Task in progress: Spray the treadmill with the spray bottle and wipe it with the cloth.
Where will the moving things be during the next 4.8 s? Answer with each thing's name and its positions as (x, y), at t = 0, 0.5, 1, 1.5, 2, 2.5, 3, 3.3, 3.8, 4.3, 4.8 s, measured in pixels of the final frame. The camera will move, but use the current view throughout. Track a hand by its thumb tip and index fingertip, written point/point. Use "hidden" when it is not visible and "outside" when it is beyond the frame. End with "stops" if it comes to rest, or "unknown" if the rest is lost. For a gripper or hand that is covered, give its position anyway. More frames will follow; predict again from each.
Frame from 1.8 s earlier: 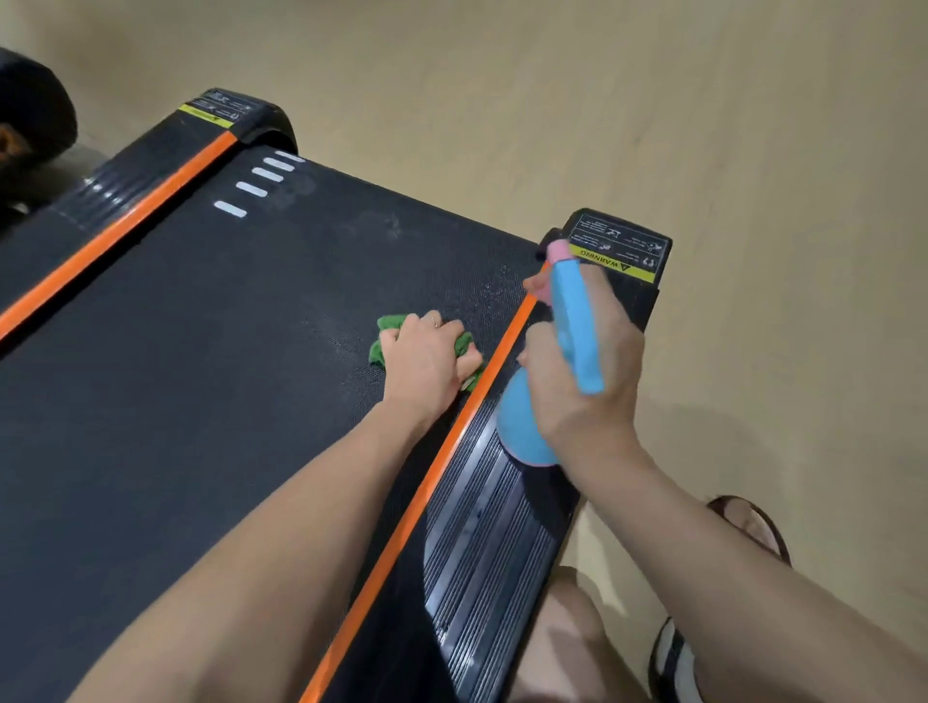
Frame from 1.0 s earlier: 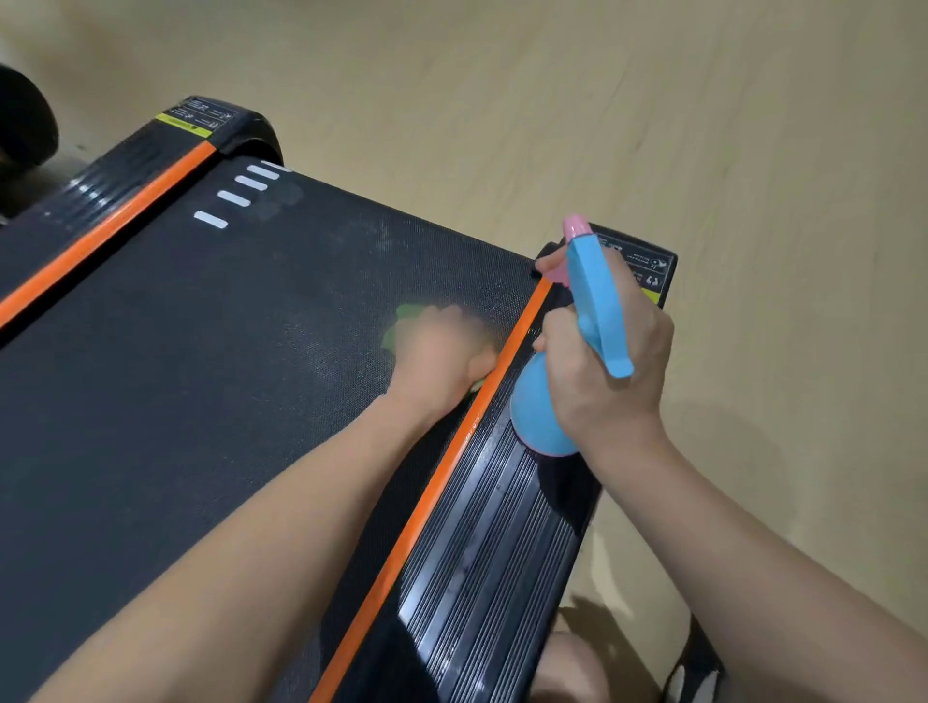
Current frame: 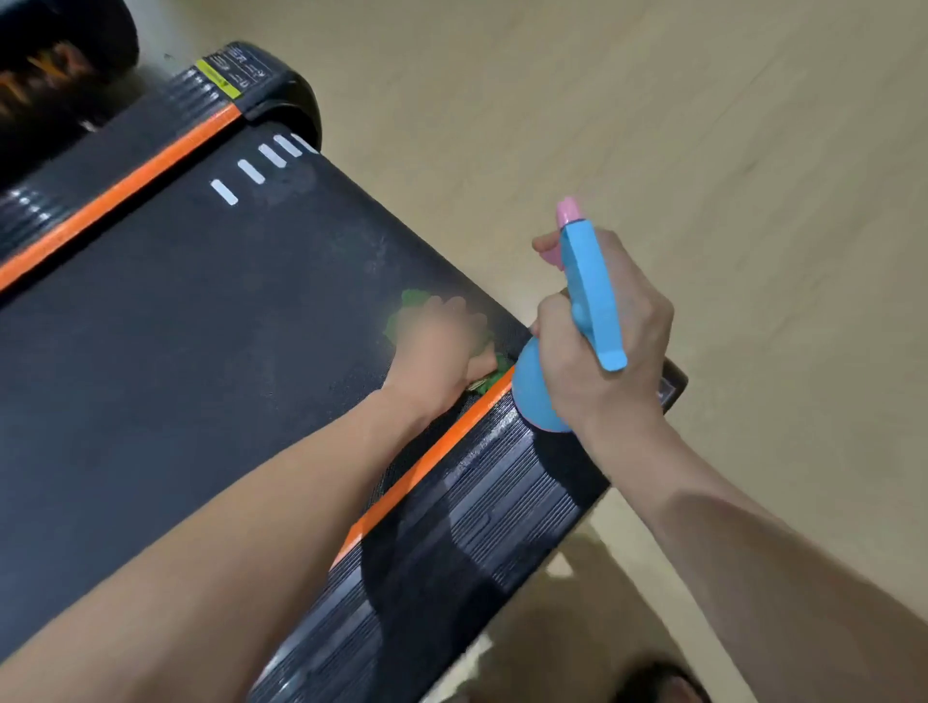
green cloth: (439, 336) (441, 336) (443, 343) (440, 340) (443, 377) (468, 348) (457, 317) (472, 322) (449, 389) (447, 302) (400, 338)
blue spray bottle with pink nozzle: (564, 330) (519, 267) (527, 223) (495, 227) (517, 215) (566, 184) (580, 188) (573, 191) (600, 194) (581, 182) (563, 194)
left hand: (486, 337)/(472, 347) (492, 343)/(479, 349) (495, 349)/(481, 350) (466, 335)/(453, 337) (473, 351)/(457, 373) (511, 336)/(497, 347) (484, 284)/(473, 299) (508, 305)/(494, 319) (491, 363)/(469, 386) (483, 279)/(459, 296) (427, 303)/(413, 329)
right hand: (570, 299)/(555, 227) (509, 241)/(462, 188) (511, 206)/(467, 172) (473, 224)/(436, 199) (493, 197)/(455, 182) (541, 167)/(510, 148) (546, 163)/(524, 147) (548, 166)/(517, 149) (568, 166)/(537, 144) (556, 154)/(521, 135) (537, 175)/(501, 159)

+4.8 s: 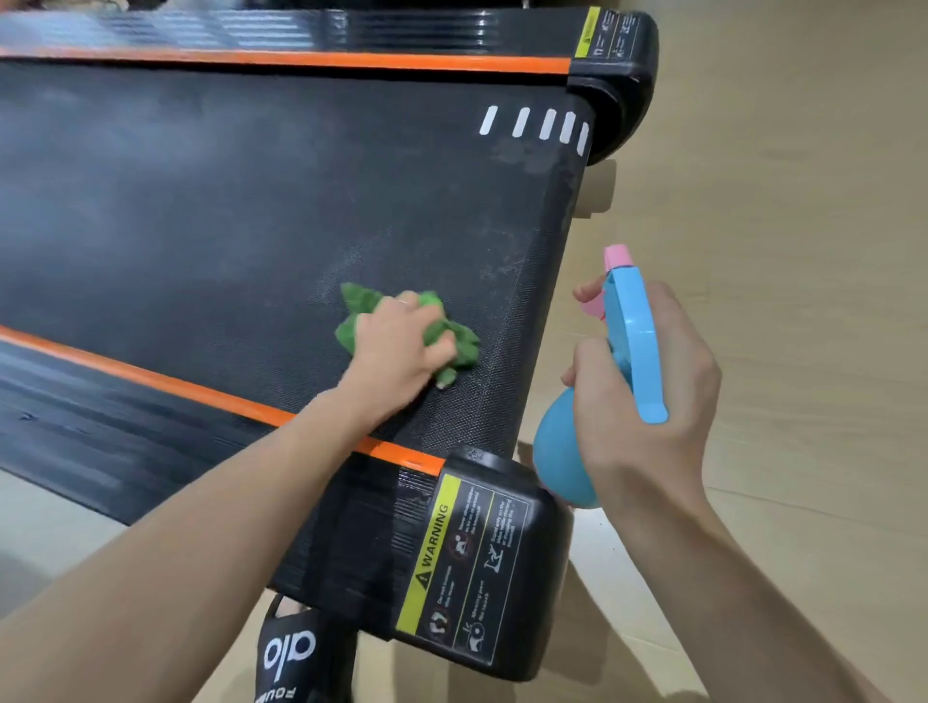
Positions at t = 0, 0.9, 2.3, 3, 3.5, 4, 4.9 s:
green cloth: (409, 332) (409, 312) (330, 371) (468, 293) (388, 259) (318, 238) (349, 257)
blue spray bottle with pink nozzle: (597, 391) (547, 412) (338, 255) (539, 181) (534, 187) (442, 122) (425, 132)
left hand: (454, 335)/(434, 338) (421, 322)/(407, 315) (367, 363)/(352, 383) (516, 273)/(499, 289) (421, 253)/(407, 261) (341, 222)/(329, 238) (384, 247)/(366, 258)
right hand: (597, 347)/(581, 297) (529, 383)/(508, 342) (290, 235)/(293, 229) (503, 162)/(489, 168) (491, 174)/(483, 171) (417, 109)/(382, 95) (403, 124)/(366, 113)

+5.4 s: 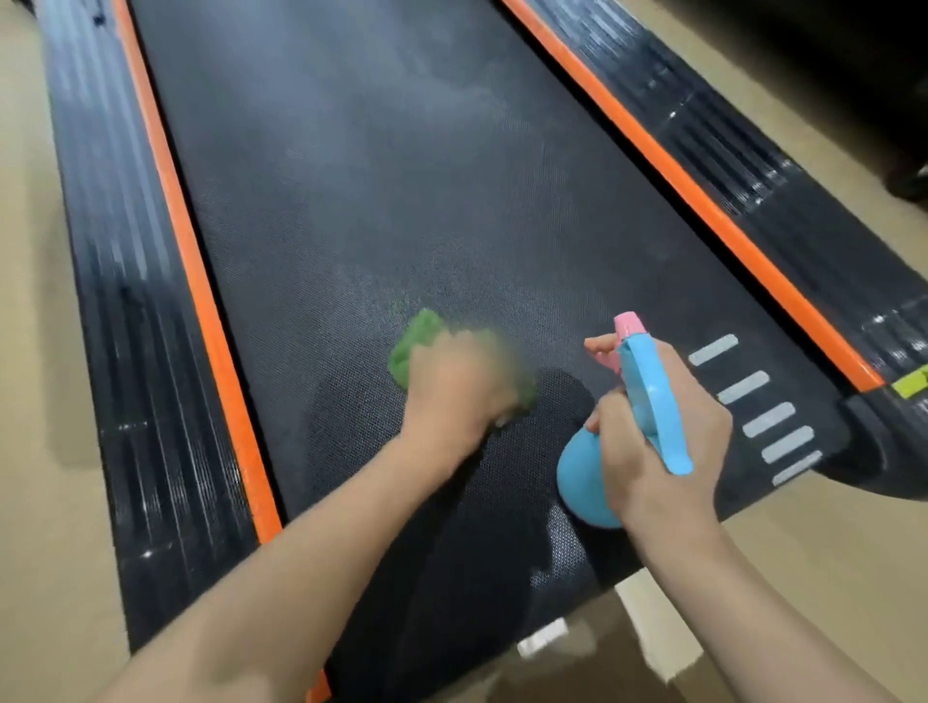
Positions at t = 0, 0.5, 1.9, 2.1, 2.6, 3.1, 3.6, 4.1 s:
green cloth: (457, 362) (501, 364) (506, 507) (526, 429) (552, 515) (467, 572) (395, 612) (403, 634)
blue spray bottle with pink nozzle: (621, 432) (692, 414) (715, 449) (762, 488) (784, 509) outside outside outside
left hand: (506, 377)/(482, 365) (541, 366)/(520, 365) (549, 518)/(526, 520) (553, 421)/(543, 437) (590, 495)/(567, 509) (495, 564)/(476, 569) (416, 601)/(383, 604) (414, 610)/(386, 640)
right hand: (616, 402)/(591, 345) (684, 382)/(663, 320) (707, 416)/(685, 357) (755, 466)/(737, 408) (776, 489)/(756, 438) outside outside outside

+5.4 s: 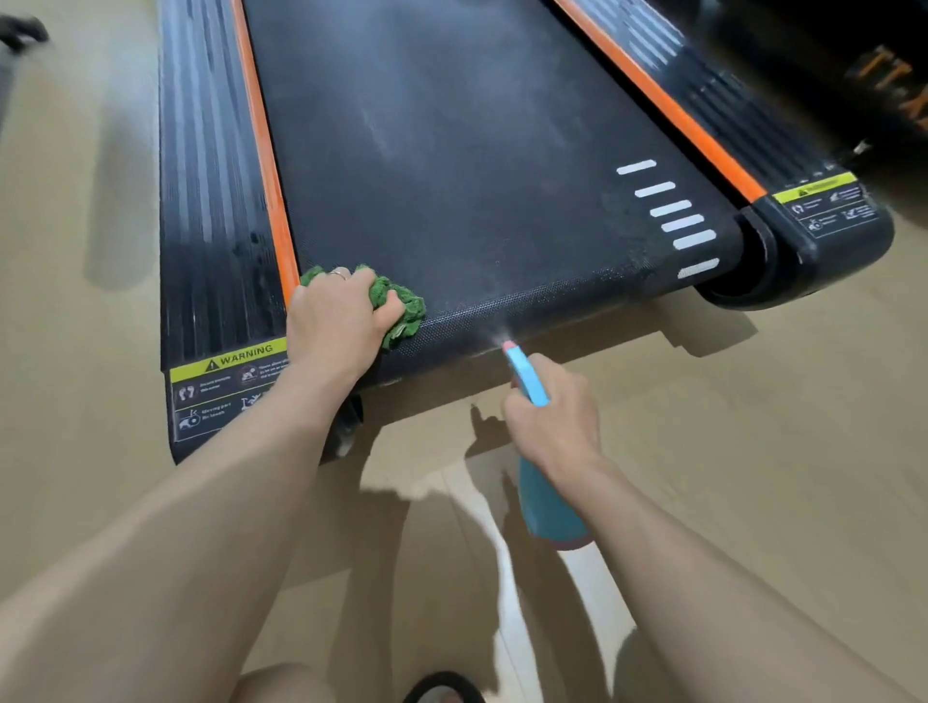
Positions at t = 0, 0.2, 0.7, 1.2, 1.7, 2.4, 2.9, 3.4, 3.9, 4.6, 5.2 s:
green cloth: (370, 304) (373, 303) (377, 307) (413, 347) (386, 368) (541, 315) (410, 342) (619, 289) (436, 354) (500, 343) (447, 345)
blue spray bottle with pink nozzle: (544, 452) (642, 419) (633, 421) (595, 420) (627, 416) (671, 364) (641, 377) (728, 361) (654, 370) (687, 367) (689, 361)
left hand: (387, 289)/(364, 302) (388, 287)/(362, 299) (394, 290)/(369, 309) (391, 332)/(396, 349) (363, 366)/(357, 387) (518, 310)/(527, 312) (404, 340)/(398, 351) (598, 278)/(611, 281) (418, 340)/(418, 351) (487, 333)/(491, 367) (453, 340)/(452, 364)
right hand: (519, 394)/(533, 398) (643, 367)/(642, 364) (617, 367)/(620, 369) (571, 365)/(562, 372) (610, 370)/(590, 357) (669, 320)/(649, 309) (636, 338)/(619, 325) (722, 313)/(713, 314) (653, 328)/(643, 315) (691, 327)/(675, 315) (693, 320)/(680, 305)

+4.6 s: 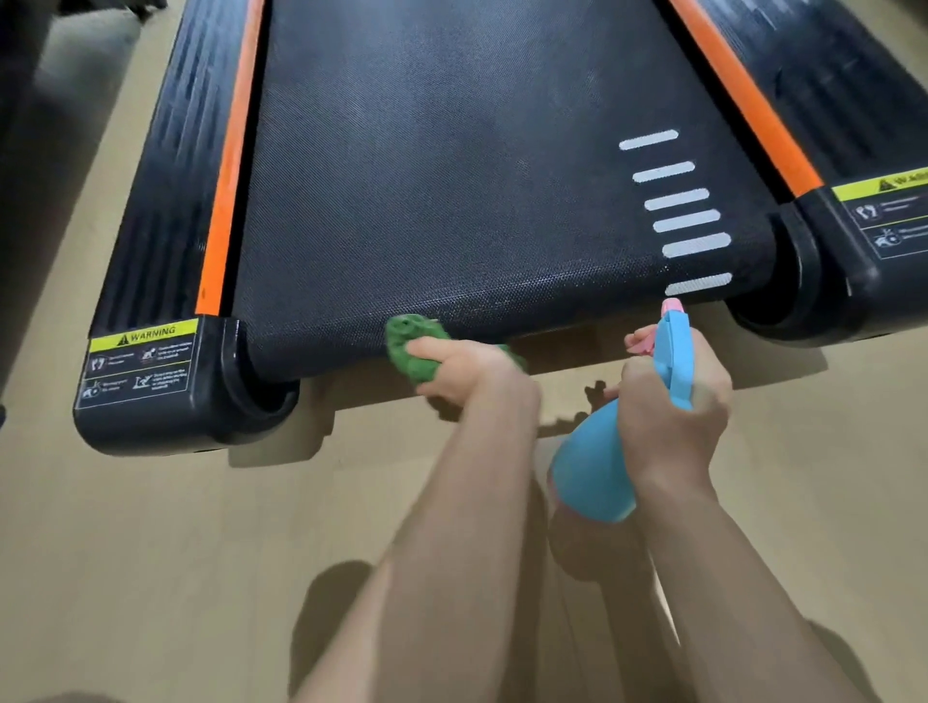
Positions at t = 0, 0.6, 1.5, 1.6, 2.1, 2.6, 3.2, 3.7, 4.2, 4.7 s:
green cloth: (432, 349) (366, 346) (782, 222) (765, 219) (721, 245) (747, 220) (614, 183) (589, 247) (602, 239) (635, 230)
blue spray bottle with pink nozzle: (626, 420) (631, 413) outside outside outside outside outside (914, 263) (852, 257) (879, 225)
left hand: (404, 339)/(428, 372) (364, 343)/(379, 365) (819, 225)/(767, 225) (795, 269)/(780, 221) (749, 285)/(740, 223) (749, 234)/(750, 198) (632, 179)/(598, 152) (623, 235)/(577, 217) (641, 234)/(602, 199) (700, 225)/(678, 197)
right hand: (641, 370)/(629, 349) (645, 362)/(637, 337) outside outside outside outside/(913, 140) (899, 152)/(875, 171) (876, 160)/(861, 178) (803, 152)/(806, 162) (839, 118)/(830, 139)

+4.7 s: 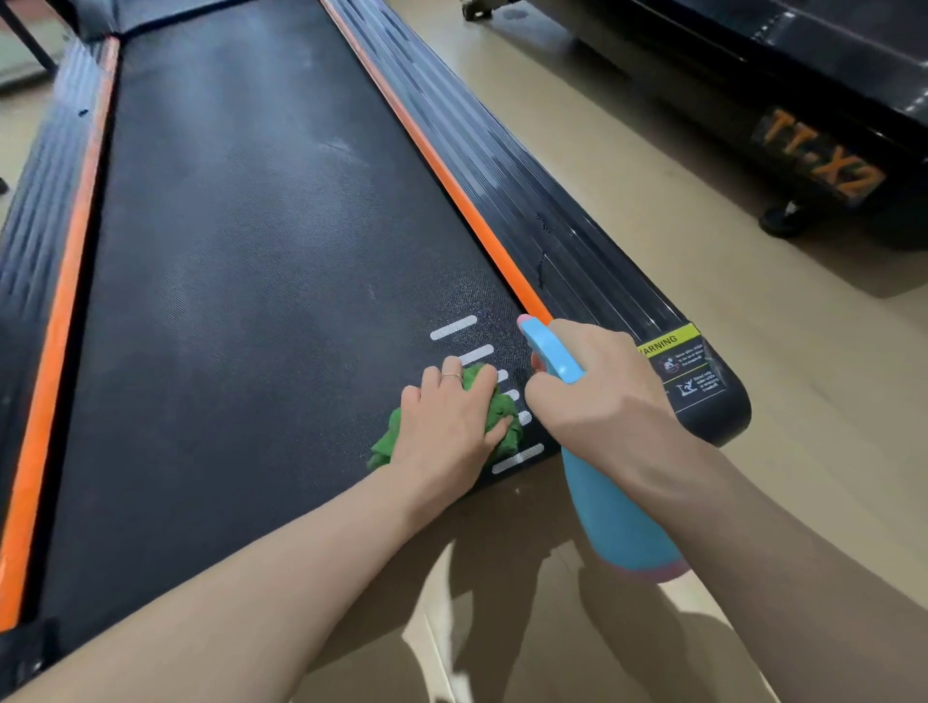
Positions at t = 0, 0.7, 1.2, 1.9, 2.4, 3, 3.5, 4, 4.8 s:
green cloth: (452, 423) (446, 364) (455, 405) (453, 350) (476, 356) (486, 382) (488, 378) (504, 375) (502, 375)
blue spray bottle with pink nozzle: (597, 452) (627, 440) (621, 445) (654, 446) (665, 444) (665, 453) (643, 429) (671, 414) (633, 421)
left hand: (504, 411)/(483, 385) (500, 329)/(480, 315) (509, 426)/(498, 393) (517, 332)/(493, 322) (489, 296)/(473, 321) (508, 402)/(482, 337) (523, 370)/(496, 370) (534, 370)/(509, 373) (524, 368)/(502, 355)
right hand: (542, 376)/(553, 371) (582, 372)/(591, 368) (572, 368)/(580, 367) (603, 364)/(611, 361) (617, 362)/(624, 354) (614, 370)/(619, 360) (598, 356)/(613, 358) (636, 341)/(633, 337) (592, 350)/(606, 349)

